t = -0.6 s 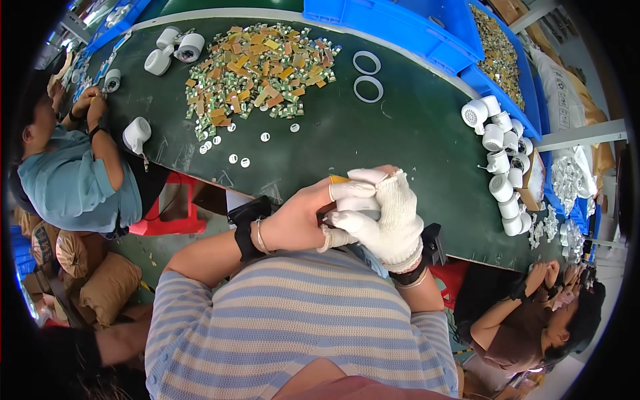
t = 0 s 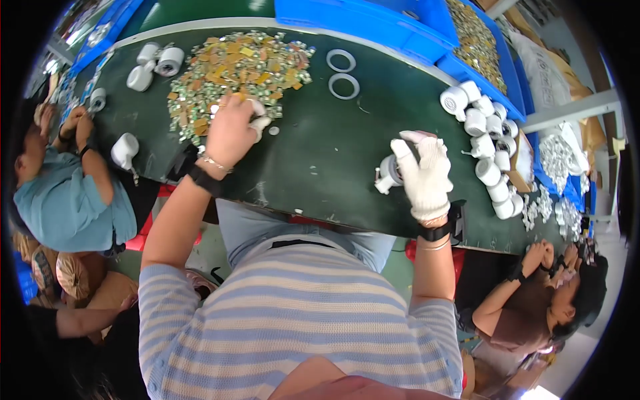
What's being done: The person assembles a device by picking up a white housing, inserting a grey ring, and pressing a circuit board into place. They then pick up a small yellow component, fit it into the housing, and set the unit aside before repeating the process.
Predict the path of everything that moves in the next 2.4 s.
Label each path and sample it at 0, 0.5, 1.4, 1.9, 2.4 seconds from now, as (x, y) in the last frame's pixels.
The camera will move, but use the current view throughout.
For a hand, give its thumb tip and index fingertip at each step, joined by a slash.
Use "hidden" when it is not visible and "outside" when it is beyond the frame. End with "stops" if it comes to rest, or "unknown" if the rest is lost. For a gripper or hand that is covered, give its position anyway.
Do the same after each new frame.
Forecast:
white plastic housing: (392, 172) (374, 175) (342, 207) (340, 213) (342, 213)
small green and yellow circuit board: hidden (320, 173) (321, 201) (322, 207) (323, 207)
left hand: (260, 121)/(257, 114) (319, 182)/(324, 165) (324, 210)/(327, 193) (325, 217)/(327, 205) (324, 218)/(329, 204)
right hand: (398, 148)/(406, 142) (376, 190)/(379, 187) (343, 210)/(345, 206) (343, 219)/(343, 214) (341, 214)/(346, 207)

